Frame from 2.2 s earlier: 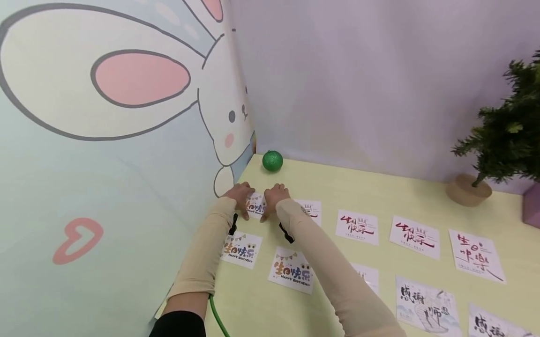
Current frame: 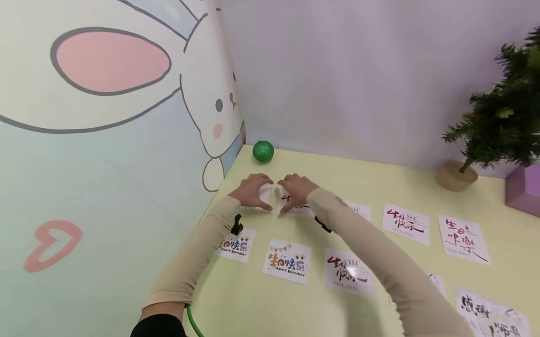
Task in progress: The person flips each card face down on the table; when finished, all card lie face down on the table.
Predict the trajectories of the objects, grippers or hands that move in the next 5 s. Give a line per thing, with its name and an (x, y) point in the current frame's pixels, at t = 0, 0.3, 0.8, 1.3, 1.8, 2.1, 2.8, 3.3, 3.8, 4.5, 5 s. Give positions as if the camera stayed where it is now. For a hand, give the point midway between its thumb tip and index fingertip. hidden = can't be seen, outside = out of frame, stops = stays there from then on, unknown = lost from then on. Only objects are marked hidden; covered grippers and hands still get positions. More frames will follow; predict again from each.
birthday card with red calligraphy: (297, 202) (297, 202) (303, 204) (303, 204) (307, 189) (306, 185) (298, 203) (303, 205) stops
birthday card with red calligraphy: (354, 214) (354, 214) (354, 214) (354, 214) (354, 214) (354, 214) (354, 214) (354, 214) (355, 215) (358, 214) (363, 202)
left hand: (272, 199) (293, 204) (294, 206) (296, 205) (308, 189) (304, 183) (293, 208) (329, 209) (348, 215) (351, 215) (364, 202)
right hand: (279, 201) (305, 205) (303, 208) (304, 207) (307, 185) (304, 189) (304, 212) (343, 211) (362, 216) (362, 217) (370, 200)

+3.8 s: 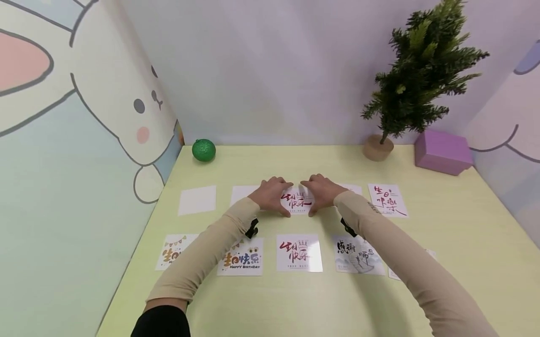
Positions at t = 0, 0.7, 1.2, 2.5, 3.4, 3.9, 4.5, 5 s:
birthday card with red calligraphy: (296, 199) (299, 198) (300, 187) (297, 197) stops
birthday card with red calligraphy: (346, 198) (346, 198) (346, 198) (346, 198) (345, 199) (348, 201) (351, 192) (349, 184)
left hand: (292, 201) (295, 200) (303, 187) (302, 204) (340, 201) (340, 203) (356, 193) (350, 181)
right hand: (305, 200) (305, 201) (308, 183) (319, 195) (353, 201) (353, 205) (357, 187) (350, 193)

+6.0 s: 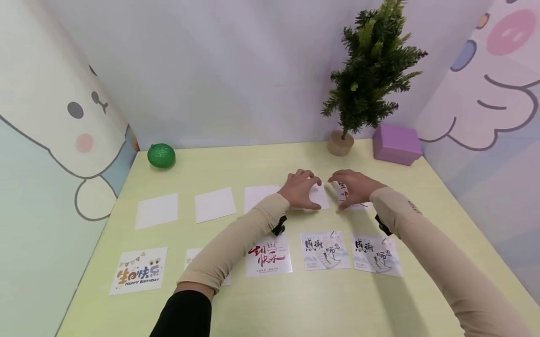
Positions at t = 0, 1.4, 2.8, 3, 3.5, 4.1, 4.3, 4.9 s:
left hand: (323, 198) (354, 198) (355, 186) (350, 188) (338, 189) (227, 204) (182, 227) (132, 268)
right hand: (336, 196) (359, 197) (356, 191) (356, 201) (351, 204) (256, 198) (213, 212) (152, 268)

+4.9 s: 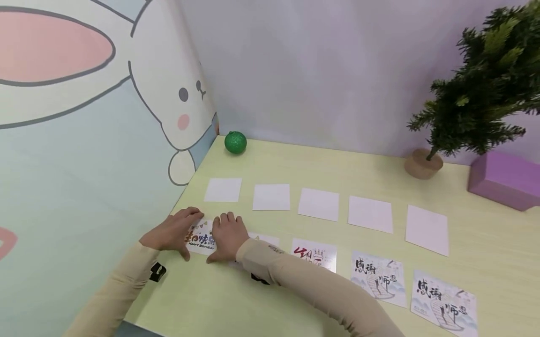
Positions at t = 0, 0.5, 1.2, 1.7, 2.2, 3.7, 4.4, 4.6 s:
birthday card with colorful lettering: (200, 238) (199, 240) (211, 232) (209, 220) (204, 233) (213, 236) stops
birthday card with colorful lettering: (256, 251) (256, 251) (256, 251) (256, 251) (256, 251) (261, 247) (261, 231) (258, 234)
left hand: (194, 239) (194, 241) (215, 229) (198, 217) (195, 237) (260, 248) (258, 232) (251, 231)
right hand: (209, 244) (207, 251) (212, 227) (209, 228) (209, 244) (264, 244) (260, 238) (259, 246)

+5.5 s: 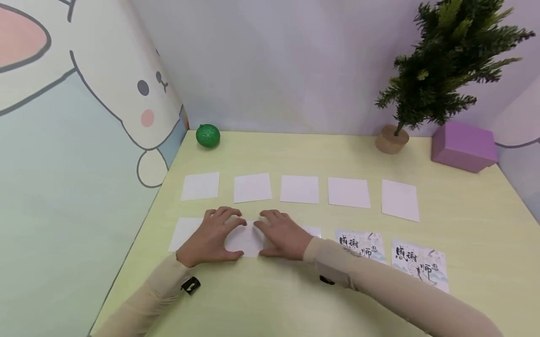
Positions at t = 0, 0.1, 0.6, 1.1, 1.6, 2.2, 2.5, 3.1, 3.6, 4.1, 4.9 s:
birthday card with red calligraphy: (300, 243) (300, 243) (300, 245) (300, 246) (306, 239) (300, 232) (300, 233) (305, 239) stops
thank-you card with black calligraphy: (361, 249) (361, 249) (361, 249) (361, 249) (361, 249) (361, 249) (361, 249) (361, 249) (367, 251) (367, 252) (360, 229)
left hand: (244, 243) (259, 245) (292, 248) (295, 249) (310, 242) (300, 234) (293, 235) (302, 245) (361, 255) (362, 255) (365, 232)
right hand: (257, 242) (274, 242) (309, 250) (308, 251) (310, 237) (301, 243) (304, 246) (314, 249) (373, 253) (372, 256) (366, 241)

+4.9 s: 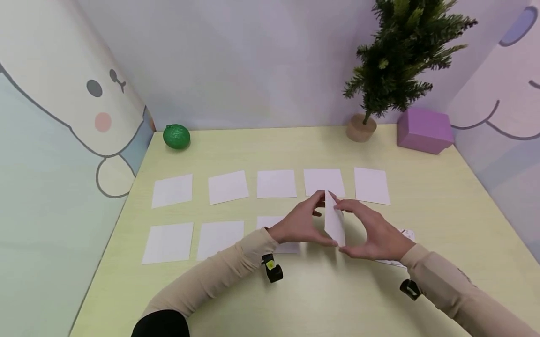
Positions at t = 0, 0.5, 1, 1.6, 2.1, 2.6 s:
thank-you card with black calligraphy: (334, 219) (332, 235) stops
thank-you card with black calligraphy: (396, 245) (396, 245) (396, 245) (397, 246) (397, 250) (406, 241)
left hand: (339, 222) (323, 243) (360, 241) (386, 249) (385, 253) (406, 243)
right hand: (341, 230) (342, 247) (371, 240) (406, 251) (401, 258) (409, 237)

